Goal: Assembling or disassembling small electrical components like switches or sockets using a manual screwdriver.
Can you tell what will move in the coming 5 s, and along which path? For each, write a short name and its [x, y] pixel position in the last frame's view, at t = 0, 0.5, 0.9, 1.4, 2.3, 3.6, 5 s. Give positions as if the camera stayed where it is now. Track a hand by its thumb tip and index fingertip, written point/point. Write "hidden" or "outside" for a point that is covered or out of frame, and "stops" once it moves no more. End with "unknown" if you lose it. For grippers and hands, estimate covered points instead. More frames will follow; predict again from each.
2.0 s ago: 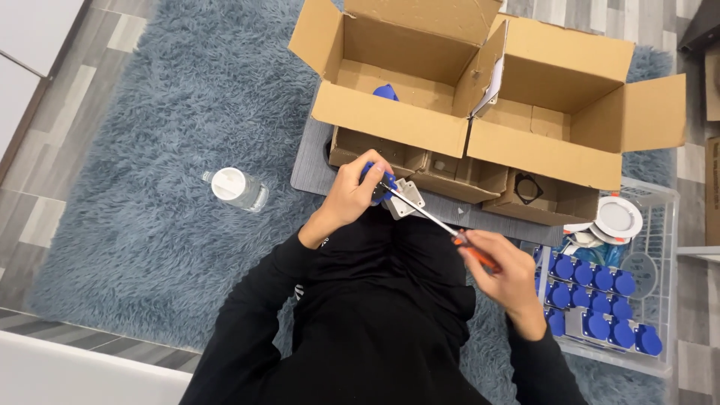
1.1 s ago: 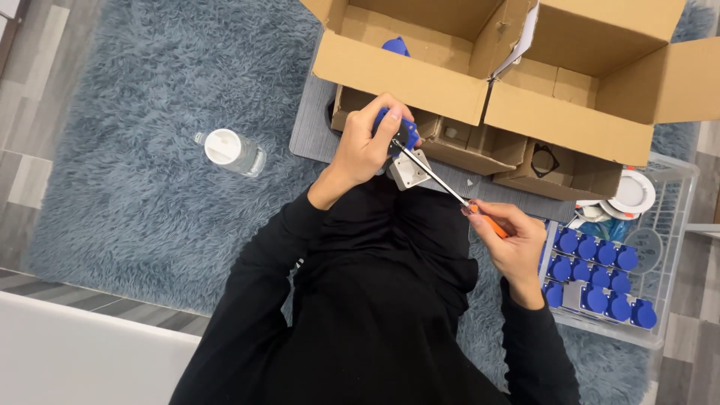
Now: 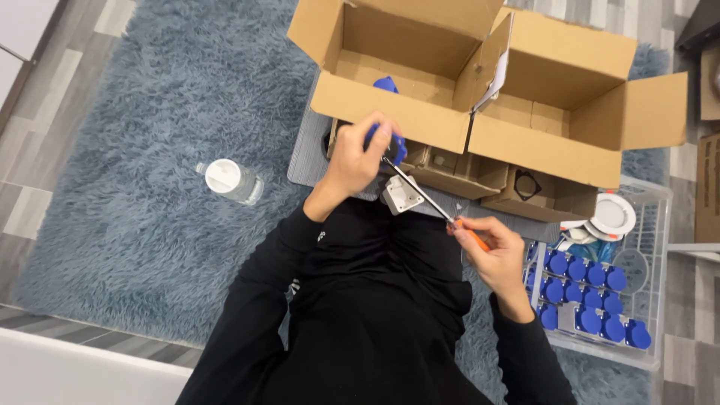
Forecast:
orange-handled screwdriver: [447, 218] [454, 216] [438, 214] [439, 214] [408, 248] [408, 262] [408, 262]
blue socket face with flip lid: [386, 145] [396, 143] [394, 143] [390, 147] [370, 165] [422, 225] [415, 226]
left hand: [390, 127]/[402, 137] [397, 121]/[404, 137] [396, 120]/[405, 139] [393, 127]/[400, 147] [378, 191]/[380, 148] [410, 201]/[425, 230] [405, 194]/[423, 209]
right hand: [453, 232]/[458, 221] [458, 229]/[470, 218] [450, 230]/[451, 223] [445, 231]/[452, 218] [422, 261]/[425, 253] [455, 204]/[436, 218] [398, 248]/[426, 205]

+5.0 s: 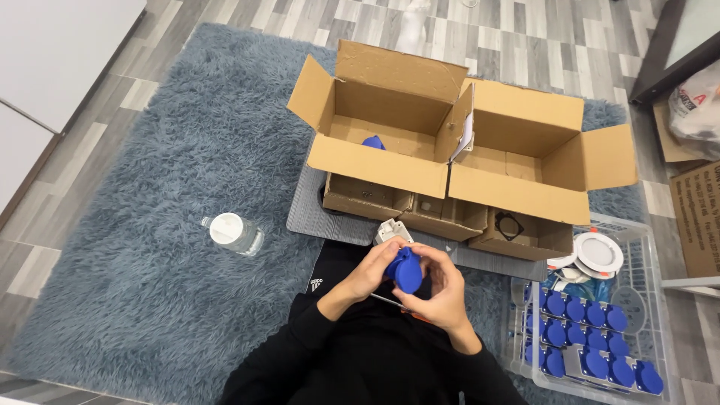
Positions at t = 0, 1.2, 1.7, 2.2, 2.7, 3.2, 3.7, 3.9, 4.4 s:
blue socket face with flip lid: [406, 270] [405, 252] [406, 256] [416, 257] [414, 258] [415, 247] [376, 135] hidden hidden
left hand: [395, 240]/[413, 254] [402, 259]/[408, 237] [406, 273]/[409, 236] [410, 277]/[417, 253] [414, 276]/[418, 243] [420, 263]/[426, 235] [373, 131]/[367, 121] [382, 185]/[383, 174] [407, 263]/[381, 223]
right hand: [392, 292]/[415, 250] [413, 270]/[417, 248] [413, 270]/[419, 247] [429, 270]/[431, 238] [416, 275]/[426, 243] [424, 266]/[429, 251] [430, 273]/[434, 254] [439, 272]/[443, 255] [455, 268]/[465, 255]

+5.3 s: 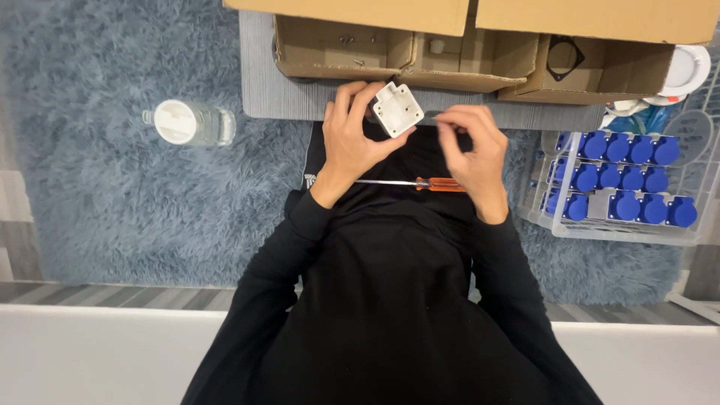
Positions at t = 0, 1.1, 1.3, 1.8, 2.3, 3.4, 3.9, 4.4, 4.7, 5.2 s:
white square socket housing: [396, 109] [380, 104] [380, 103] [383, 104] [382, 107] [395, 116] stops
left hand: [412, 126]/[383, 84] [404, 122]/[381, 88] [405, 121]/[381, 87] [404, 120]/[382, 86] [405, 121]/[382, 87] [421, 145]/[392, 87] [417, 137]/[394, 96] stops
right hand: [441, 119]/[437, 118] [381, 110]/[374, 112] [382, 110]/[375, 111] [382, 110]/[374, 111] [387, 107]/[379, 106] [415, 101]/[408, 100] [404, 103]/[396, 102] stops

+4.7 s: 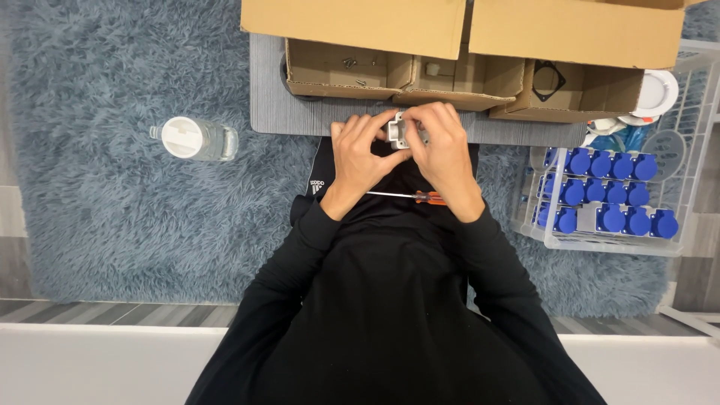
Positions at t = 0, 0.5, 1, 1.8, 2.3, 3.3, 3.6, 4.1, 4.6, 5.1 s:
white square socket housing: [402, 132] [401, 130] [399, 130] [401, 123] [403, 121] [403, 121] [404, 120] [407, 125] [398, 131] [433, 151]
left hand: [418, 148]/[397, 110] [418, 147]/[397, 110] [419, 147]/[398, 111] [421, 135]/[404, 104] [422, 133]/[403, 101] [420, 136]/[404, 99] [422, 137]/[405, 99] [422, 148]/[403, 104] [403, 172]/[386, 105] [419, 176]/[409, 140]
right hand: [410, 118]/[403, 117] [411, 117]/[404, 116] [409, 116]/[402, 114] [412, 111]/[407, 103] [413, 110]/[407, 104] [418, 109]/[409, 102] [418, 110]/[411, 104] [447, 119]/[441, 112] [446, 128]/[439, 123] [418, 178]/[440, 119]

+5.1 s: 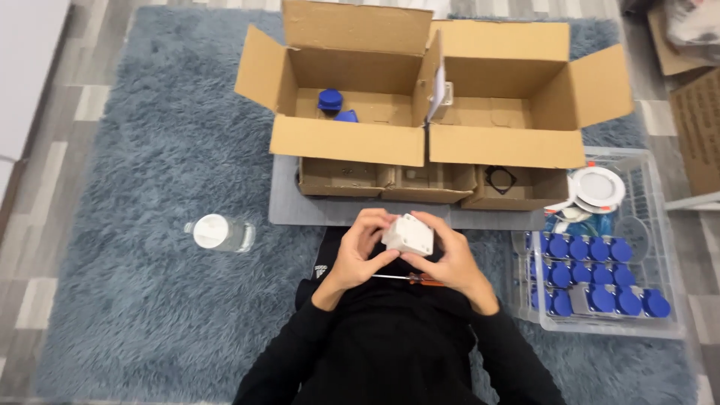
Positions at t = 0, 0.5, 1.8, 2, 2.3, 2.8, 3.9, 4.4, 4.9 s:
white square socket housing: [409, 235] [396, 243] [392, 250] [389, 248] [397, 251] [391, 251] [399, 242] [477, 91] [444, 116]
left hand: [400, 253]/[390, 227] [395, 265]/[386, 217] [383, 256]/[389, 221] [390, 267]/[387, 225] [398, 276]/[392, 228] [393, 263]/[391, 229] [399, 271]/[397, 238] [385, 239]/[380, 210] [388, 240]/[385, 218]
right hand: [402, 259]/[413, 214] [400, 284]/[409, 213] [400, 270]/[403, 237] [398, 280]/[399, 243] [412, 252]/[410, 218] [394, 279]/[403, 221] [427, 239]/[413, 209] [490, 118]/[504, 66] [452, 132]/[449, 105]

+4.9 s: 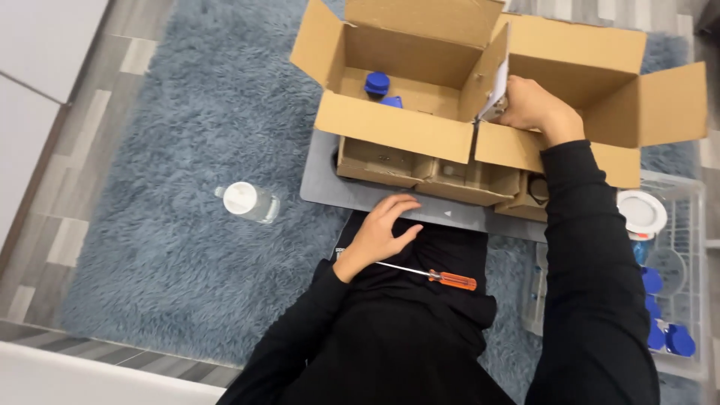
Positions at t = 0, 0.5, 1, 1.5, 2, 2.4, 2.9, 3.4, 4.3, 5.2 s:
assembled white socket with blue lid: [617, 326] [617, 326] [617, 326] [608, 324] [625, 306] [502, 249] [422, 223] stops
left hand: [417, 229]/[418, 206] [407, 225]/[406, 205] [419, 227]/[422, 213] [419, 229]/[419, 214] [419, 229]/[420, 214] [429, 238]/[432, 213] [419, 237]/[418, 206] [416, 230]/[414, 200] [415, 220]/[425, 204] [429, 217]/[403, 218]
right hand: [500, 124]/[501, 94] [564, 106]/[579, 71] [681, 293]/[703, 284] [592, 311]/[633, 324] [608, 302]/[645, 306] [480, 263]/[517, 234] [426, 239]/[445, 211] [437, 239]/[448, 217] [443, 233]/[453, 214] [410, 228]/[429, 201]

